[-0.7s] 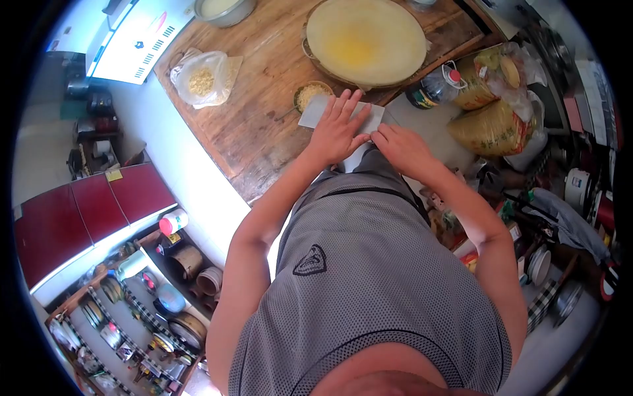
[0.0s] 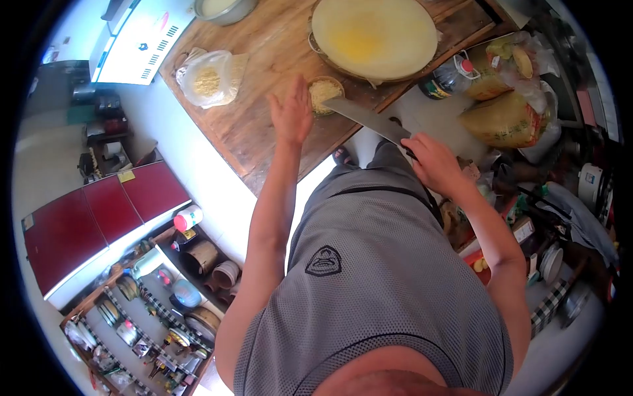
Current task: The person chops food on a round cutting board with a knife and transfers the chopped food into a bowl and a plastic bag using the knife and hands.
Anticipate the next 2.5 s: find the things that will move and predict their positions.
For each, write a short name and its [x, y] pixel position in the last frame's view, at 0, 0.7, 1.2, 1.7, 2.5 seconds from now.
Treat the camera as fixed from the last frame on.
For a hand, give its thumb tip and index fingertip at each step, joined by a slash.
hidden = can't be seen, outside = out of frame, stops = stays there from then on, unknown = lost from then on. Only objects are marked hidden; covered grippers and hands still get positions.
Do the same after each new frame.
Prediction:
steel cleaver: [368, 119] [348, 133] [342, 124] [341, 107] [357, 120]
left hand: [274, 89]/[304, 76] [253, 80]/[272, 59] [251, 87]/[273, 66] [282, 95]/[306, 84] [314, 95]/[320, 104]
right hand: [416, 160]/[406, 144] [396, 175]/[386, 155] [390, 169]/[381, 151] [381, 150]/[374, 132] [409, 155]/[399, 140]

